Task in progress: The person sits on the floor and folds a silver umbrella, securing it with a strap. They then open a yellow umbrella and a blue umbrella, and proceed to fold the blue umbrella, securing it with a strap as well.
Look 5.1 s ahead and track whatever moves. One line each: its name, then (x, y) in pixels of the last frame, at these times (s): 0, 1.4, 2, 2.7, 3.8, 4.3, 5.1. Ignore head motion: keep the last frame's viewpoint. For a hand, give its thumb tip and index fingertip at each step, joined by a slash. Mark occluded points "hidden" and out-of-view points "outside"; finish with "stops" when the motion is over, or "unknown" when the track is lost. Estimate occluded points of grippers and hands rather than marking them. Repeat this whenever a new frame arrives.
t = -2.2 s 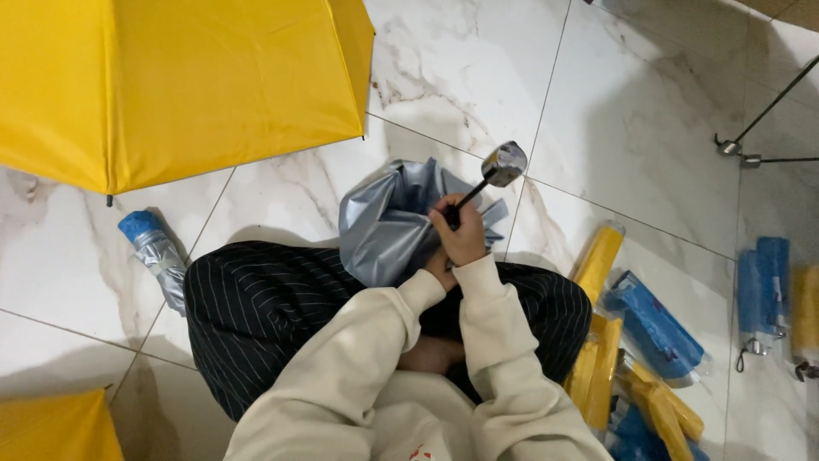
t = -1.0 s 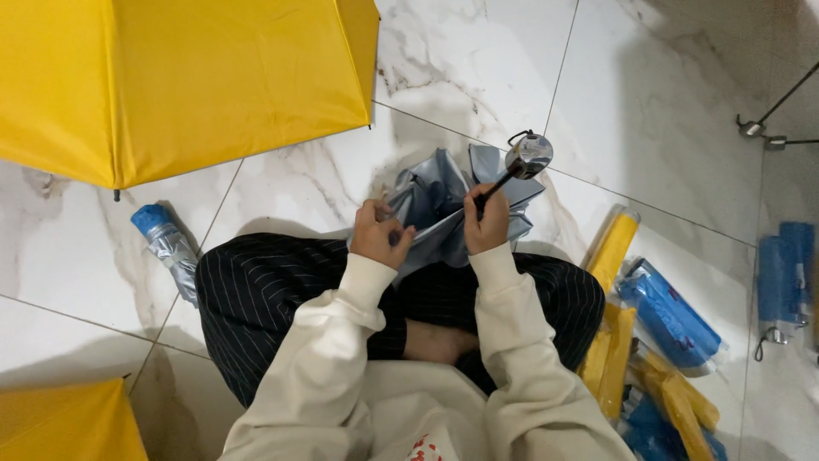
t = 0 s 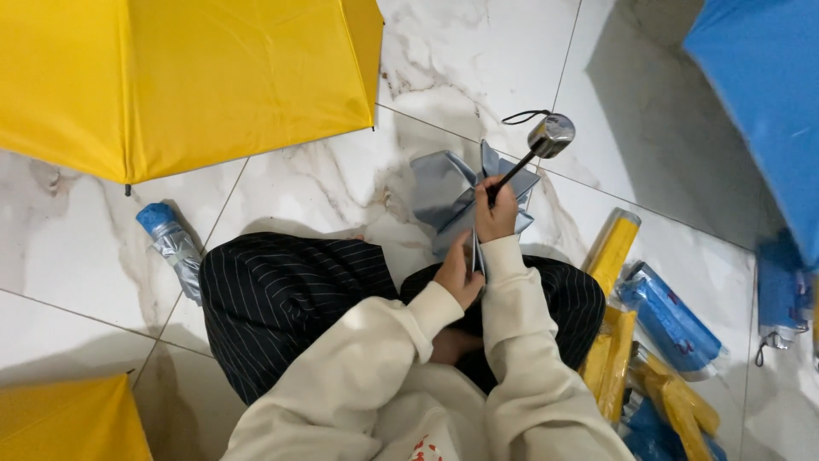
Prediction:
silver and blue folding umbrella: (473, 205) (466, 226) (479, 228) (468, 224) (463, 216) stops
left hand: (479, 272)/(468, 229) (415, 224)/(408, 215) (458, 274)/(448, 267) (412, 230)/(406, 225) (471, 230)/(465, 206) (468, 223)/(468, 203) (465, 229)/(471, 210)
right hand: (482, 184)/(484, 187) (480, 207)/(484, 211) (488, 210)/(496, 205) (475, 204)/(486, 212) (480, 229)/(487, 200) (480, 228)/(484, 209) (486, 221)/(482, 220)

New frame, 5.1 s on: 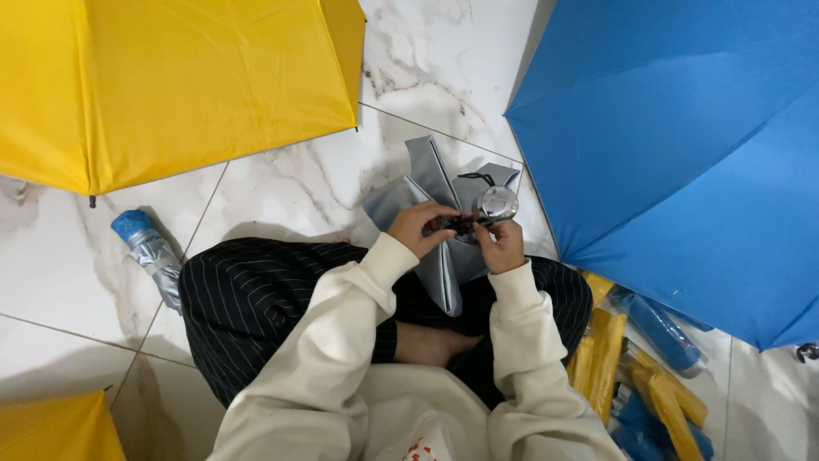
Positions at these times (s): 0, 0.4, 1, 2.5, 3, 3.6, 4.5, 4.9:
silver and blue folding umbrella: (450, 218) (447, 215) (443, 209) (449, 197) (441, 204) (426, 224) (426, 264) (419, 272)
left hand: (454, 230)/(460, 211) (452, 229)/(456, 209) (455, 245)/(438, 198) (423, 227)/(419, 212) (425, 251)/(433, 195) (404, 230)/(412, 207) (397, 291)/(425, 225) (394, 267)/(393, 248)
right hand: (475, 222)/(472, 220) (467, 230)/(473, 231) (446, 211)/(448, 202) (487, 177)/(492, 188) (475, 194)/(475, 197) (465, 207)/(460, 217) (470, 280)/(464, 257) (460, 303)/(447, 281)

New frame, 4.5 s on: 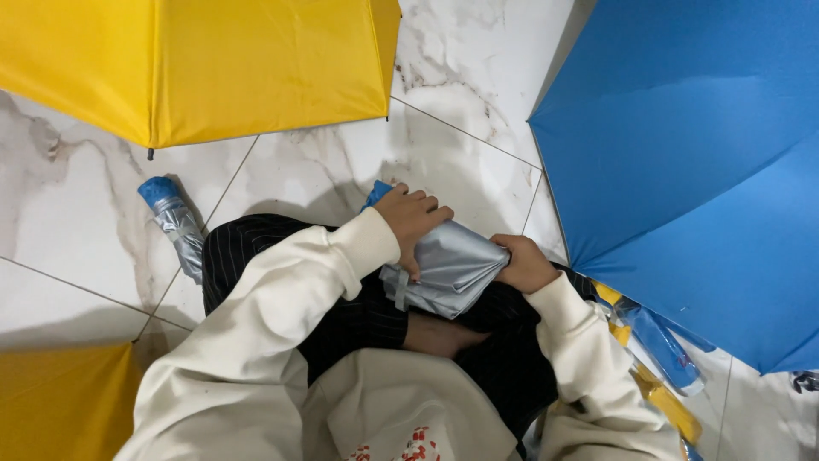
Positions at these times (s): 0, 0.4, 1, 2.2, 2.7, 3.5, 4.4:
silver and blue folding umbrella: (445, 256) (437, 264) (443, 278) (442, 216) (439, 212) (444, 208) (448, 195)
left hand: (416, 278)/(450, 218) (413, 257)/(414, 238) (437, 289)/(431, 238) (461, 267)/(468, 244) (465, 246)/(458, 249) (451, 258)/(463, 249) (445, 209)/(428, 204)
right hand: (485, 277)/(481, 253) (475, 297)/(464, 275) (488, 297)/(471, 259) (479, 269)/(477, 241) (475, 264)/(478, 236) (480, 264)/(478, 240) (477, 243)/(475, 234)

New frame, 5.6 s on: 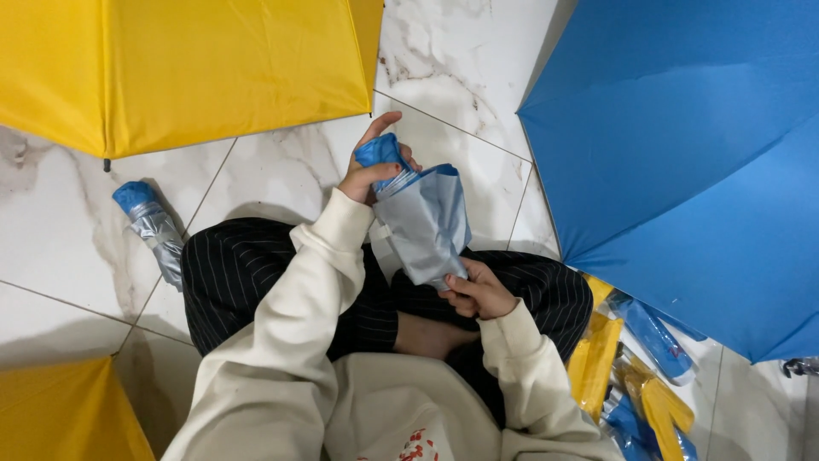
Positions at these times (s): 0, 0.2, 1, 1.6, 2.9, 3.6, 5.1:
silver and blue folding umbrella: (420, 218) (415, 223) (436, 227) (419, 221) (430, 234) (441, 227) (434, 230)
left hand: (402, 171)/(395, 114) (393, 183)/(396, 128) (421, 160)/(397, 163) (396, 167)/(379, 175) (380, 250)/(397, 212) (420, 234)/(422, 230) (386, 217)/(415, 187)
right hand: (445, 276)/(439, 275) (446, 277)/(440, 278) (521, 287)/(478, 203) (416, 247)/(444, 197) (449, 253)/(446, 217) (454, 250)/(456, 221) (459, 254)/(455, 239)

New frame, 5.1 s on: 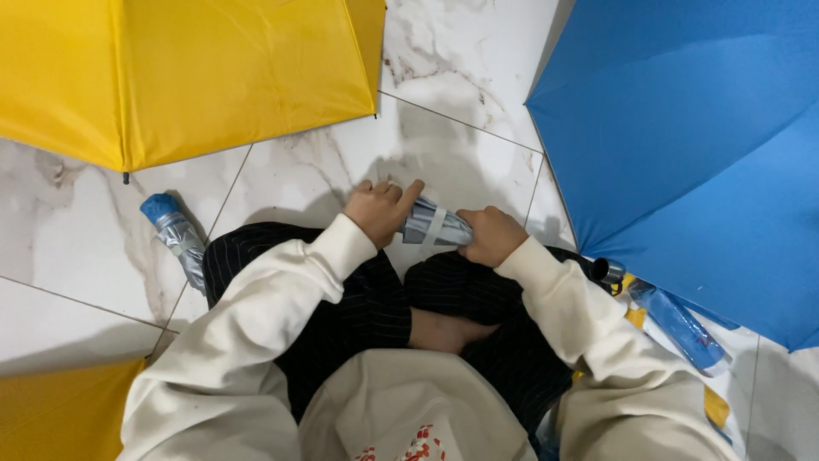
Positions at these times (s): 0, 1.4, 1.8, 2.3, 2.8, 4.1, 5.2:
silver and blue folding umbrella: (438, 225) (440, 236) (432, 238) (430, 225) (428, 213) (434, 210) (424, 239)
left hand: (390, 215)/(416, 184) (414, 237)/(425, 220) (413, 272)/(419, 214) (400, 227)/(396, 217) (396, 225)/(390, 216) (433, 246)/(422, 234) (430, 257)/(413, 242)
right hand: (463, 248)/(459, 234) (471, 244)/(463, 231) (465, 230)/(461, 233) (467, 212)/(462, 217) (465, 201)/(451, 194) (474, 214)/(461, 199) (452, 301)/(427, 298)

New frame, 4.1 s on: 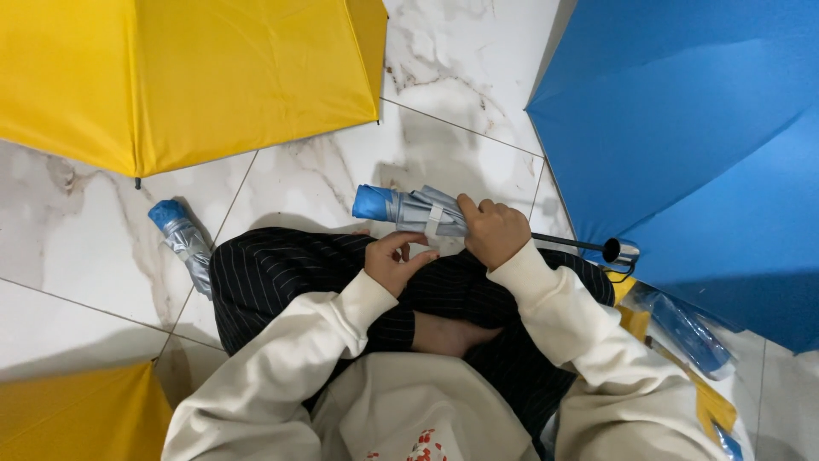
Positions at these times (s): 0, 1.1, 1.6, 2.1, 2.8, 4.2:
silver and blue folding umbrella: (438, 214) (428, 242) (414, 200) (433, 206) (464, 215) (460, 220)
left hand: (436, 249)/(425, 237) (434, 259)/(417, 245) (424, 222)/(419, 223) (427, 214)/(426, 223) (450, 244)/(453, 241) (461, 235)/(460, 233)
right hand: (477, 217)/(464, 203) (455, 303)/(430, 300) (422, 255)/(430, 241) (422, 255)/(432, 253) (454, 267)/(452, 261) (457, 272)/(450, 263)

